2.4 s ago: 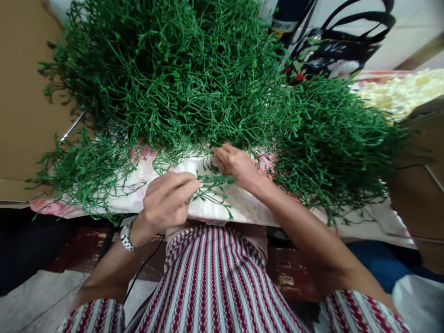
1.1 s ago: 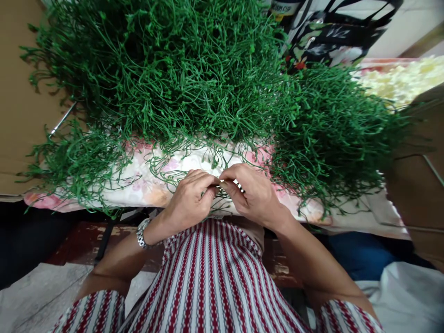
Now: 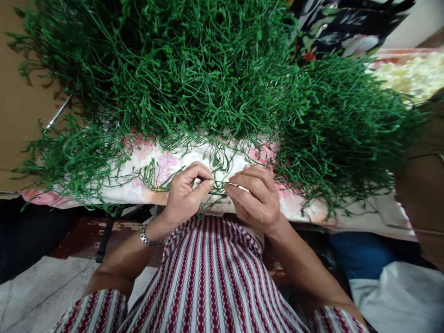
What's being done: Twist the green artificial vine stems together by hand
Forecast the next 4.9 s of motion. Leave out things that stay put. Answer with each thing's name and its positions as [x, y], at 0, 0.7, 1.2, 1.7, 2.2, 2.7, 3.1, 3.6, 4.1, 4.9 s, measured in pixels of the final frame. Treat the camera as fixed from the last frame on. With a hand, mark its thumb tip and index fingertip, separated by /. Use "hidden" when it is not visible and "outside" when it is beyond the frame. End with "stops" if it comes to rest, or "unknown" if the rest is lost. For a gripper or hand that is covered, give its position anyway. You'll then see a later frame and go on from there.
bunch of green artificial vine stems: [217, 191] [217, 191] [218, 193] [210, 227] [214, 194] [215, 193] [217, 194] [220, 211] [205, 195] [220, 185]
left hand: [212, 181]/[213, 184] [216, 180]/[217, 183] [215, 188]/[220, 191] [198, 219]/[193, 236] [215, 181]/[216, 184] [217, 189]/[220, 181] [217, 187]/[219, 190] [213, 207]/[209, 214] [202, 189]/[201, 192] [217, 178]/[218, 180]
right hand: [232, 190]/[225, 192] [225, 200]/[222, 176] [226, 189]/[217, 177] [242, 223]/[246, 231] [214, 192]/[217, 183] [218, 191]/[220, 195] [217, 194]/[214, 187] [228, 211]/[227, 217] [261, 196]/[260, 197] [217, 185]/[220, 178]

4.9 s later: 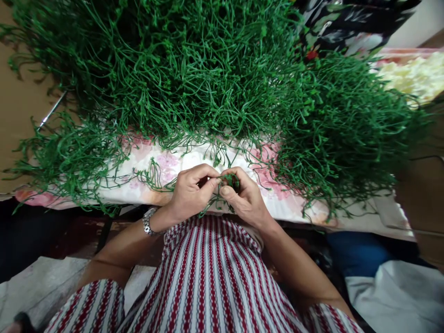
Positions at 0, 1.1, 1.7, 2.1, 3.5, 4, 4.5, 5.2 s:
bunch of green artificial vine stems: [222, 187] [215, 190] [216, 192] [215, 193] [200, 212] [216, 185] [219, 188] [230, 243]
left hand: [218, 179]/[220, 182] [218, 167]/[214, 171] [212, 178]/[214, 176] [212, 177]/[211, 172] [196, 206]/[189, 215] [219, 180]/[212, 185] [221, 191]/[218, 186] [210, 242]/[206, 250]
right hand: [219, 187]/[221, 180] [217, 194]/[215, 184] [219, 190]/[216, 185] [215, 192]/[213, 187] [246, 204]/[246, 209] [214, 193]/[214, 182] [224, 192]/[220, 192] [242, 255]/[236, 253]

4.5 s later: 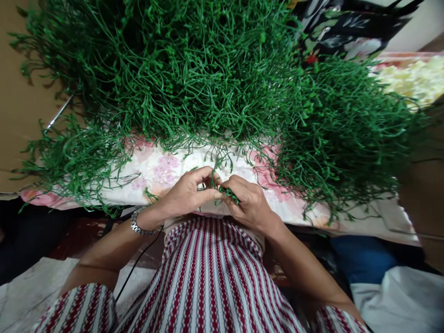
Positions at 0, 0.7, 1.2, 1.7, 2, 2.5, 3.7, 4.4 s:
bunch of green artificial vine stems: [219, 190] [229, 244] [200, 186] [217, 176] [221, 175] [210, 202] [217, 182] [215, 189]
left hand: [221, 192]/[218, 187] [210, 243]/[206, 251] [209, 185]/[197, 191] [220, 162]/[214, 171] [222, 163]/[218, 171] [204, 147]/[193, 159] [240, 137]/[240, 136] [214, 174]/[215, 175]
right hand: [224, 193]/[220, 193] [241, 257]/[236, 254] [257, 198]/[258, 201] [220, 176]/[221, 176] [218, 179]/[216, 167] [214, 217]/[216, 222] [221, 176]/[223, 186] [226, 171]/[220, 178]

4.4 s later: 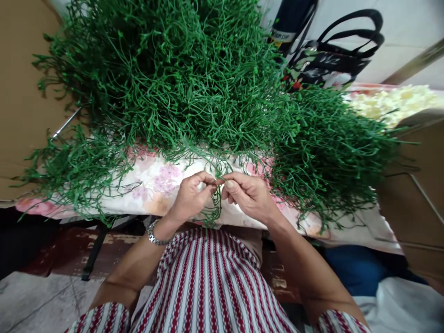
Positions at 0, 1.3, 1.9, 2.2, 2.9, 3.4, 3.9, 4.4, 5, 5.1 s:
bunch of green artificial vine stems: [215, 199] [207, 191] [213, 209] [213, 204] [207, 210] [206, 216] [208, 217] [212, 210] [215, 220] [216, 218]
left hand: [214, 185]/[215, 186] [202, 190]/[205, 189] [206, 200]/[211, 202] [208, 208]/[204, 215] [209, 204]/[210, 206] [209, 197]/[206, 201] [213, 192]/[206, 193] [215, 190]/[210, 193] [218, 204]/[211, 208] [217, 209]/[211, 212]
right hand: [226, 182]/[220, 189] [213, 194]/[212, 189] [214, 199]/[214, 202] [220, 207]/[220, 208] [223, 200]/[218, 199] [204, 210]/[210, 214] [209, 210]/[209, 216] [215, 203]/[218, 211] [218, 213]/[218, 217] [218, 215]/[217, 219]

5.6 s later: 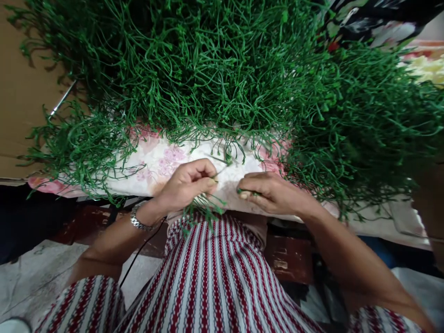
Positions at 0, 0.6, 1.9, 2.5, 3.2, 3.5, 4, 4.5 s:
bunch of green artificial vine stems: [205, 203] [218, 194] [216, 191] [217, 196] [204, 206] [200, 185] [227, 176] [227, 178]
left hand: [216, 177]/[209, 177] [231, 170]/[221, 172] [218, 164]/[213, 167] [216, 165]/[209, 167] [216, 168]/[207, 168] [196, 158]/[190, 162] [210, 185]/[212, 186] [209, 170]/[216, 172]
right hand: [241, 199]/[247, 205] [213, 185]/[211, 185] [219, 183]/[222, 190] [220, 183]/[223, 191] [216, 224]/[229, 226] [224, 182]/[218, 178] [226, 179]/[238, 183] [226, 187]/[229, 165]

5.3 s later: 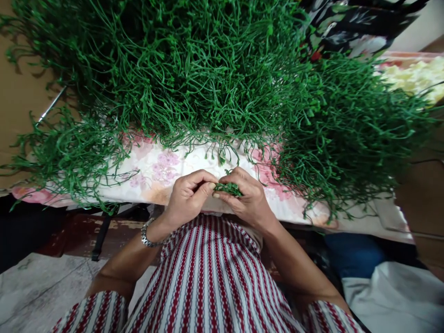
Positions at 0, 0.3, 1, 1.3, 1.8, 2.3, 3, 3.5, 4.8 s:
bunch of green artificial vine stems: [225, 189] [227, 202] [244, 198] [252, 196] [235, 196] [234, 196] [227, 199] [226, 201] [230, 188]
left hand: [214, 184]/[218, 187] [212, 203]/[221, 205] [174, 188]/[179, 189] [201, 189]/[201, 195] [227, 196]/[225, 193] [222, 197]/[221, 197] [221, 189]/[216, 193] [223, 201]/[217, 202] [223, 186]/[221, 189]
right hand: [216, 193]/[220, 186] [221, 209]/[227, 206] unknown

